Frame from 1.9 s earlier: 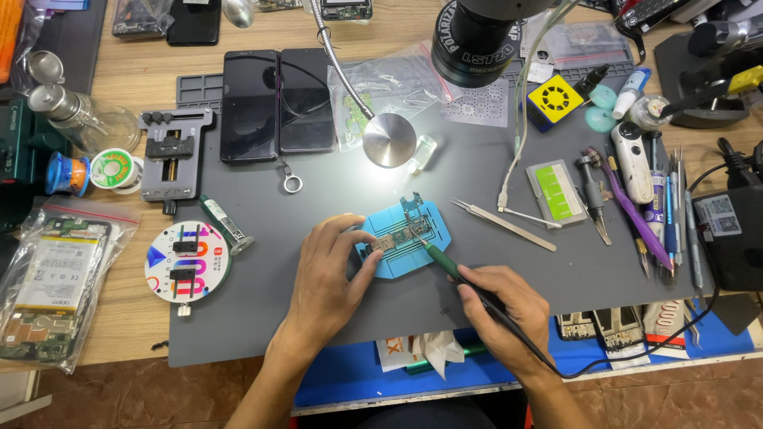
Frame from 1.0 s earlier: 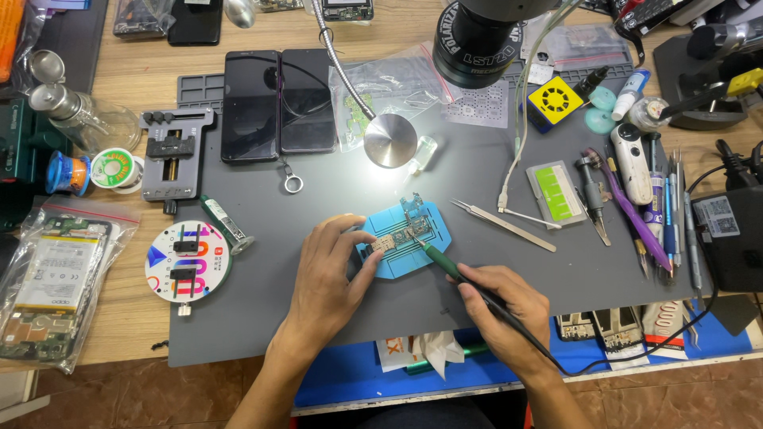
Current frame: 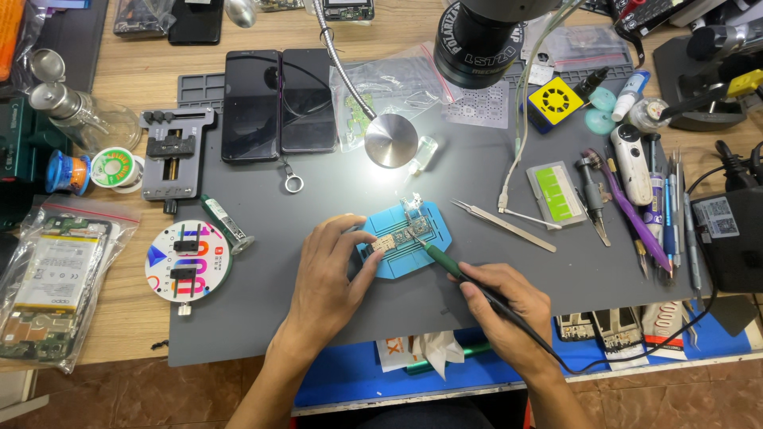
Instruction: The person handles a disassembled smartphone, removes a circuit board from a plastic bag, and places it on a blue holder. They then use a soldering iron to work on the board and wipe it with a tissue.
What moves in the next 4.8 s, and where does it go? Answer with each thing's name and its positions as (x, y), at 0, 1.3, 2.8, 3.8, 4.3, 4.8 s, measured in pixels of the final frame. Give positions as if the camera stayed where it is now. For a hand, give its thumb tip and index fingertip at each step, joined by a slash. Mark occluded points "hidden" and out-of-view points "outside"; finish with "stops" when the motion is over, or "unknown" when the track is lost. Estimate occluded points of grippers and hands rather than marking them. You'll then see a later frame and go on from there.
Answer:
green-handled soldering iron: (475, 285) (476, 286) (474, 286) (486, 259) (480, 259) (478, 255)
small phone circuit board: (402, 234) (403, 234) (402, 234) (394, 216) stops
left hand: (378, 253)/(372, 242) (378, 253)/(372, 242) (378, 253)/(372, 243) (364, 221)/(364, 206) (369, 216)/(367, 201) (370, 214)/(371, 199)
right hand: (464, 287)/(460, 268) (465, 286)/(460, 267) (465, 287)/(460, 268) (471, 262)/(471, 239) (468, 255)/(468, 237) (462, 253)/(459, 238)

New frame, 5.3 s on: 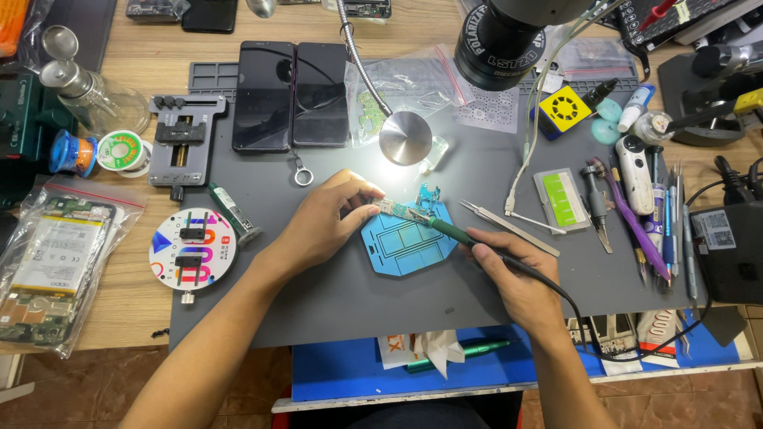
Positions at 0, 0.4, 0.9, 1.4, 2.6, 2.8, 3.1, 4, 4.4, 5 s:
green-handled soldering iron: (486, 248) (486, 246) (486, 247) (486, 248) (485, 247) (486, 247) (485, 246) (488, 246) (599, 297) outside
small phone circuit board: (407, 211) (407, 211) (406, 210) (406, 210) (406, 211) (406, 211) (406, 211) (408, 211) (417, 216) (423, 215)
left hand: (381, 210)/(383, 195) (380, 210)/(383, 195) (378, 210)/(381, 194) (378, 209)/(381, 196) (377, 209)/(381, 195) (377, 209)/(381, 195) (377, 209)/(381, 195) (378, 210)/(382, 196) (383, 219)/(392, 211) (415, 234)/(418, 223)
right hand: (470, 247)/(465, 231) (471, 242)/(467, 229) (471, 244)/(466, 229) (471, 247)/(468, 229) (471, 246)/(467, 229) (470, 245)/(467, 228) (471, 245)/(468, 229) (474, 243)/(470, 229) (570, 295)/(570, 276) outside

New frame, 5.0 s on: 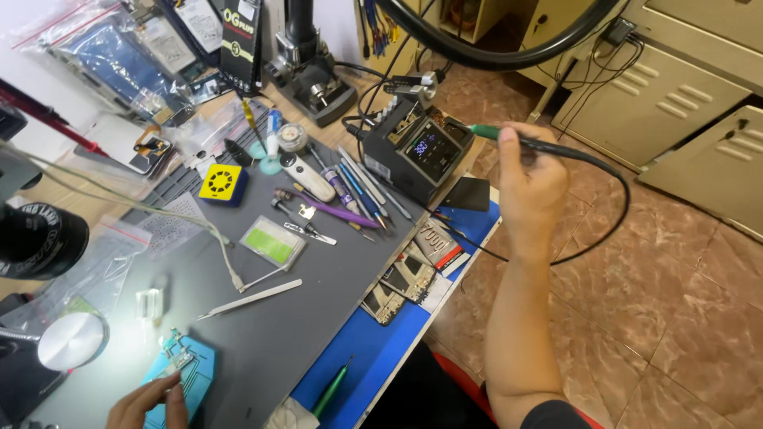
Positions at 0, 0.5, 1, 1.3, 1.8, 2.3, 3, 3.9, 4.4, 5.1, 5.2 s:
green-handled soldering iron: (522, 141) (477, 117) (530, 122) (502, 100) (490, 89) stops
small phone circuit board: (174, 363) (167, 377) stops
crumpled white tissue: (290, 416) (290, 416) (290, 416) (290, 416) (290, 416) (290, 416) (290, 416) (290, 416) (290, 416) outside outside
left hand: (176, 386)/(176, 373) (199, 372)/(203, 363) (203, 374)/(207, 365) (202, 375)/(208, 366) (171, 402)/(171, 394) outside outside outside outside outside outside
right hand: (507, 134)/(502, 131) (457, 111)/(458, 112) (515, 101)/(506, 112) (486, 86)/(480, 88) (461, 94)/(463, 85) (363, 189)/(367, 189) (284, 199)/(278, 190) (242, 325)/(240, 324) (240, 318)/(248, 320) outside outside

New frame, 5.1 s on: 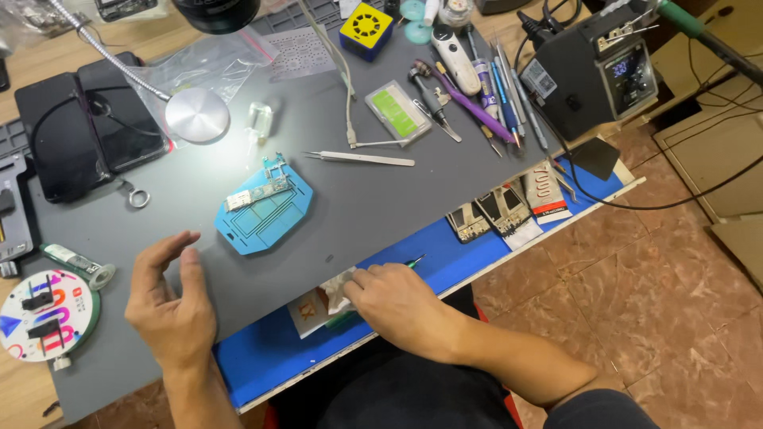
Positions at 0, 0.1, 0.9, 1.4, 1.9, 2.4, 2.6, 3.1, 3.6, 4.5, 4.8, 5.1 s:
crumpled white tissue: (339, 290) (331, 301) (194, 254) (198, 248) (168, 264) (205, 225) (201, 224) (203, 225) (203, 225) (187, 212) (184, 210) (183, 203)
flux syringe with purple label: (486, 88) (486, 88) (486, 88) (486, 74) (495, 86) (278, 133) (262, 136) (292, 154) (294, 155) (444, 98) (423, 110) (418, 131)
left hand: (185, 248)/(185, 234) (210, 264)/(204, 241) (167, 253)/(167, 238) (175, 250)/(174, 226) (158, 243)/(169, 251) (225, 214)/(221, 197) (225, 216)/(215, 203) (227, 217)/(216, 199) (227, 217)/(217, 199) (170, 207)/(170, 187) (171, 199)/(167, 182) (172, 195)/(179, 184)
right hand: (363, 292)/(366, 300) (346, 306)/(358, 305) (350, 147)/(343, 138) (482, 89)/(492, 57) (493, 92)/(492, 48) (324, 51)/(303, 132) (290, 56)/(292, 143) (313, 103)/(305, 157) (305, 105)/(302, 158) (418, 91)/(422, 45) (413, 96)/(423, 68) (667, 93)/(665, 99)

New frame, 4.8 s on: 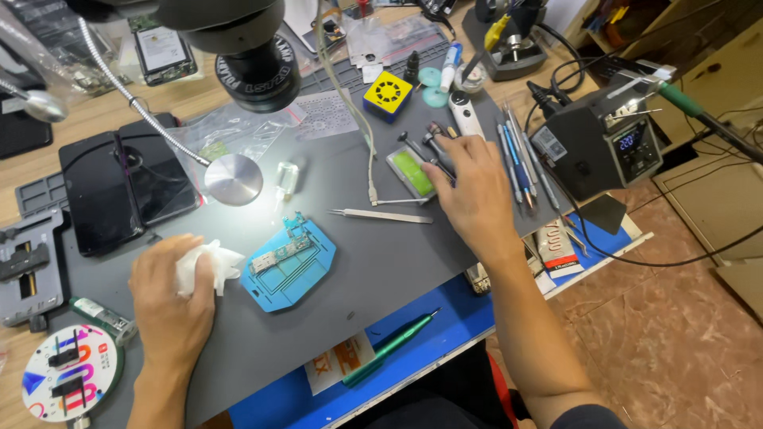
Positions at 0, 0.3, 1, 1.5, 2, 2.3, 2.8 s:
green-handled soldering iron: (699, 114) (699, 114) outside (391, 250) (365, 273) (360, 272) (360, 280)
crumpled white tissue: (210, 266) (211, 259) (216, 259) (191, 252) stops
flux syringe with purple label: (439, 170) (434, 190) stops
left hand: (200, 257)/(198, 241) (203, 254)/(211, 244) (220, 259)/(225, 249) (252, 269)/(240, 250) (249, 271)/(237, 266) stops
right hand: (432, 163)/(442, 138) (671, 170)/(669, 175) outside/(760, 138) (358, 255)/(363, 235) (337, 271)/(338, 260) (334, 272)/(334, 259) (329, 277)/(329, 261)

